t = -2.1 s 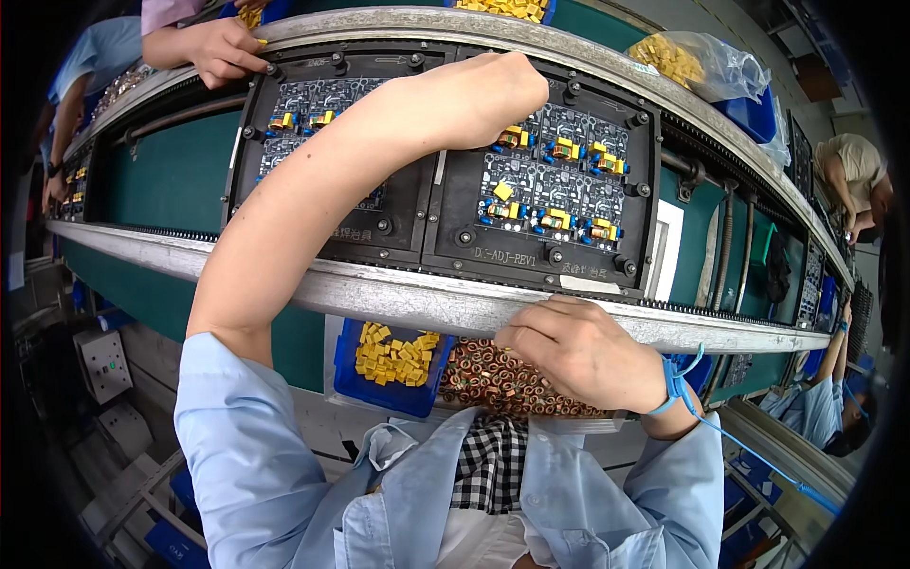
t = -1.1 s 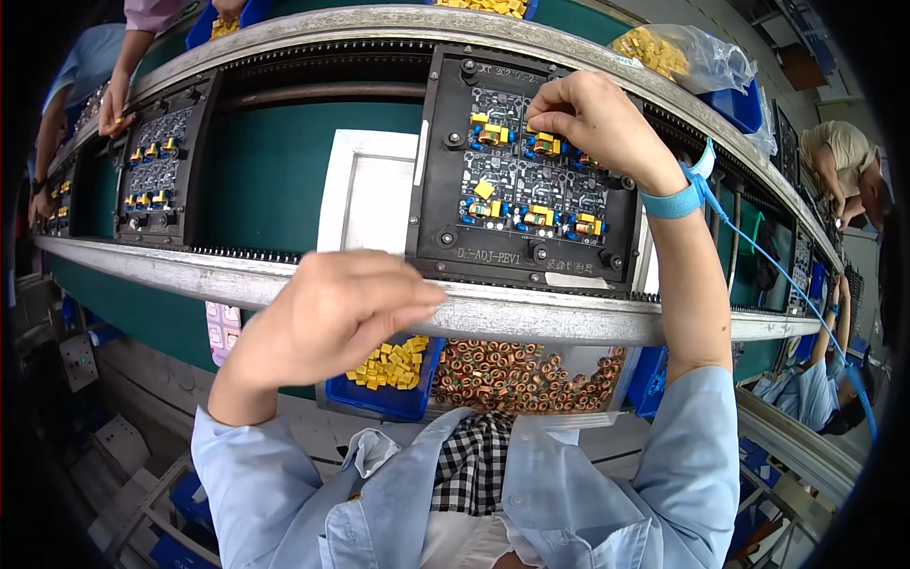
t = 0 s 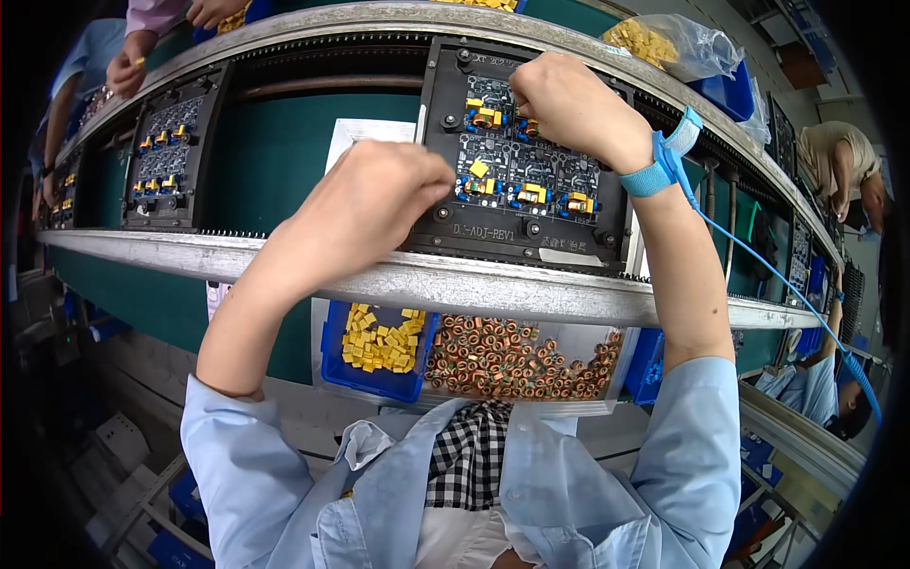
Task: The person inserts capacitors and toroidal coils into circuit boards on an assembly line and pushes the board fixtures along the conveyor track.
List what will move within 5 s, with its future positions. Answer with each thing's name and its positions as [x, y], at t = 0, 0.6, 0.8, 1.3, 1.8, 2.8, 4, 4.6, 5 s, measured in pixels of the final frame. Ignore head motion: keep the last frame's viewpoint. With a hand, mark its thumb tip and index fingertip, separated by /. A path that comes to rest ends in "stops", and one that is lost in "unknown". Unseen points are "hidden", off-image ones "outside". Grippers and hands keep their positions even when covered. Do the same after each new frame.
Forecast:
black fixture with yellow-and-blue populated boards: [526, 155] [526, 155] [526, 155] [526, 155] [526, 155] [522, 160] [436, 141] stops
black fixture with blue-capacitor boards: hidden hidden hidden hidden hidden hidden [776, 243] [699, 197] [682, 198]
yellow box capacitor: [452, 184] [481, 169] [484, 166] [498, 159] [493, 157] hidden hidden hidden hidden
left hand: [429, 197]/[438, 186] [465, 172]/[468, 165] [465, 170]/[466, 163] [471, 172]/[475, 166] [469, 175]/[476, 167] [459, 162]/[473, 154] [545, 290]/[540, 274] [655, 356]/[664, 345] [676, 368]/[683, 355]
right hand: [532, 103]/[531, 98] [531, 105]/[530, 100] [531, 101]/[531, 98] [533, 107]/[536, 105] [529, 106]/[535, 105] [617, 125]/[631, 138] [761, 259]/[764, 262] [643, 230]/[640, 233] [706, 254]/[710, 235]

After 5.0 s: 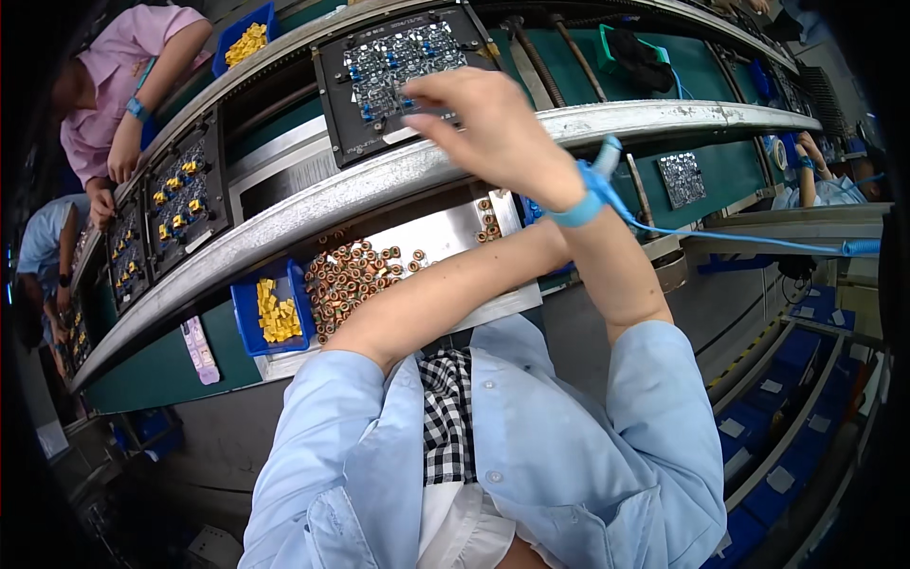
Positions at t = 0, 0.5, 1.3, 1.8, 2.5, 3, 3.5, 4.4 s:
bunch of blue disc capacitors: hidden [581, 213] [376, 89] [337, 93] [330, 99] stops
small bunch of blue disc capacitors: hidden hidden hidden [564, 212] [479, 29] [480, 30] [461, 20] [467, 29]
left hand: [572, 245]/[580, 227] [574, 215]/[574, 217] [378, 72]/[396, 69] [361, 97]/[367, 82] [365, 119]/[368, 103] [358, 109]/[364, 99] [358, 107]/[361, 105] [365, 98]/[365, 96]
right hand: [418, 117]/[414, 95] [600, 200]/[597, 188] [564, 232]/[557, 215] [575, 229]/[572, 221] [489, 30]/[483, 31] [479, 22]/[486, 17] [465, 21]/[471, 15] [463, 18]/[475, 14]

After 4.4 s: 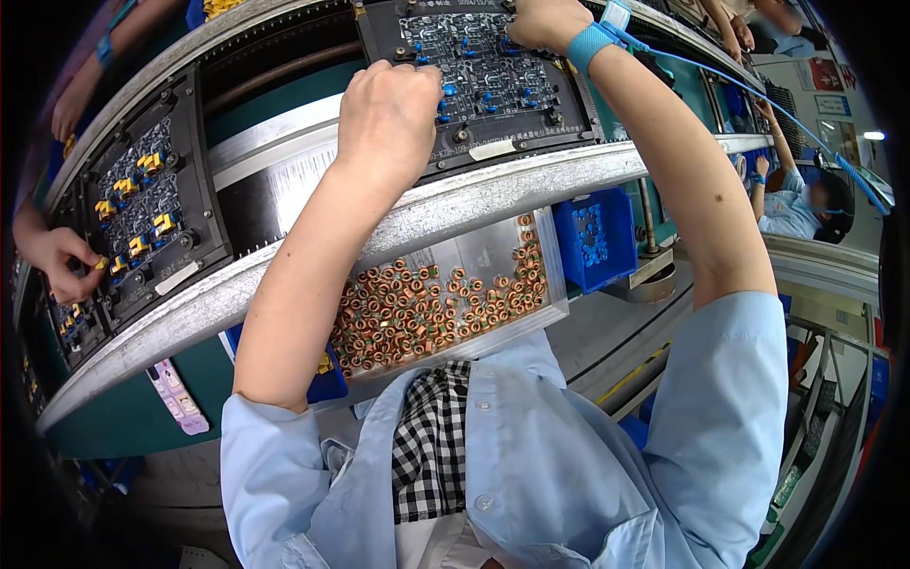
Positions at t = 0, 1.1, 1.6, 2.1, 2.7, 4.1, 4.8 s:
small bunch of blue disc capacitors: [510, 37] [529, 37] [440, 87] hidden hidden [488, 38] [496, 31]
left hand: [426, 92]/[421, 89] [409, 66]/[407, 59] [408, 38]/[409, 34] [419, 34]/[420, 37] [427, 35]/[428, 41] [444, 43]/[443, 42] [400, 88]/[398, 86]
right hand: [513, 25]/[520, 23] [529, 40]/[528, 36] [457, 89]/[455, 87] [448, 97]/[449, 108] [484, 68]/[482, 67] [489, 27]/[490, 36] [496, 28]/[500, 37]

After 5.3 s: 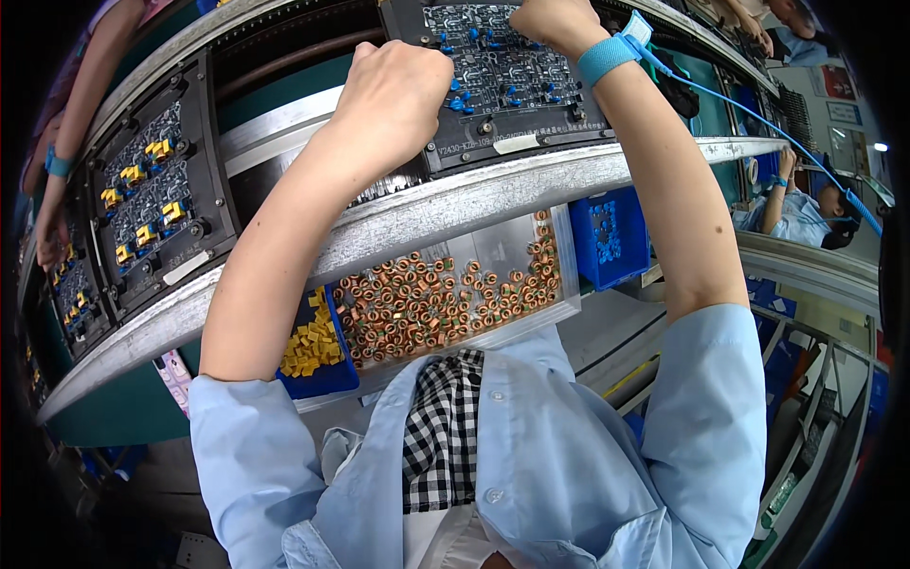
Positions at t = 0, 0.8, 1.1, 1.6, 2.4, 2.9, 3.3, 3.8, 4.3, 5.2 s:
small bunch of blue disc capacitors: hidden hidden hidden [446, 74] [553, 65] [571, 91] [580, 92] [572, 75] [578, 69] hidden
left hand: [415, 95]/[418, 100] [423, 92]/[428, 90] [416, 89]/[427, 94] [405, 57]/[413, 52] [448, 64]/[451, 67] [440, 62]/[441, 65] [435, 68]/[437, 72] [485, 80]/[479, 82] [501, 83]/[490, 81] [466, 93]/[459, 91]
right hand: [528, 17]/[535, 14] [531, 15]/[542, 18] [512, 20]/[520, 17] [457, 70]/[464, 60] [563, 79]/[563, 75] [577, 100]/[571, 89] [584, 101]/[579, 90] [571, 79]/[572, 76] [576, 72]/[577, 72] [591, 63]/[600, 62]

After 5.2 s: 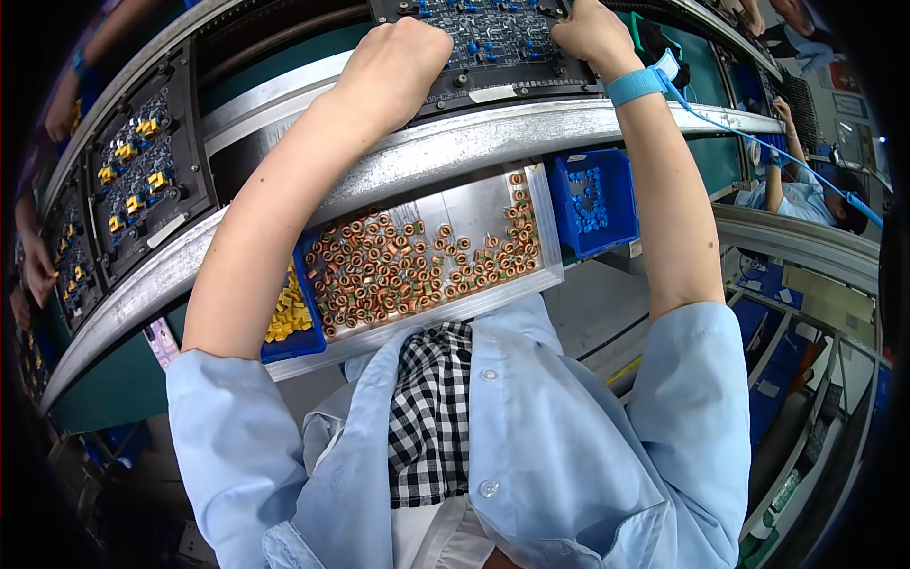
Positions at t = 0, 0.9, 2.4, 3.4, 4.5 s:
left hand: [428, 59]/[421, 58] [435, 53]/[434, 46] [478, 36]/[476, 44] [473, 33]/[463, 41] [483, 36]/[480, 45]
right hand: [561, 27]/[572, 26] [545, 26]/[562, 26] [511, 230]/[511, 226] [511, 232]/[508, 230] [517, 238]/[514, 231]

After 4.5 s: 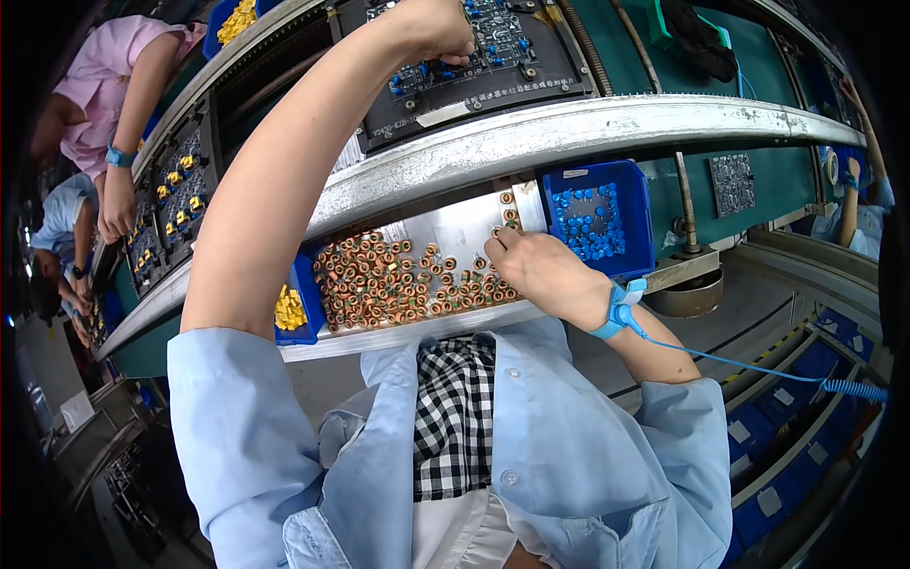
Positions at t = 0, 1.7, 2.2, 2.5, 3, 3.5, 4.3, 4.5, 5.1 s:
copper toroidal coil: [496, 235] [482, 27] [377, 32] [375, 35] [372, 36] [369, 38] [376, 43] stops
left hand: [463, 48]/[461, 58] [324, 185]/[328, 168] [426, 270]/[432, 244] [423, 270]/[433, 242] [417, 268]/[431, 233] [415, 274]/[430, 236] [413, 275]/[429, 237] [412, 271]/[427, 235] [377, 283]/[384, 256]
right hand: [510, 261]/[506, 253] [473, 29]/[464, 19] [379, 32]/[375, 27] [380, 34]/[377, 32] [377, 32]/[372, 29] [377, 35]/[375, 33] [383, 37]/[374, 32] [385, 40]/[377, 35] [385, 47]/[380, 37]

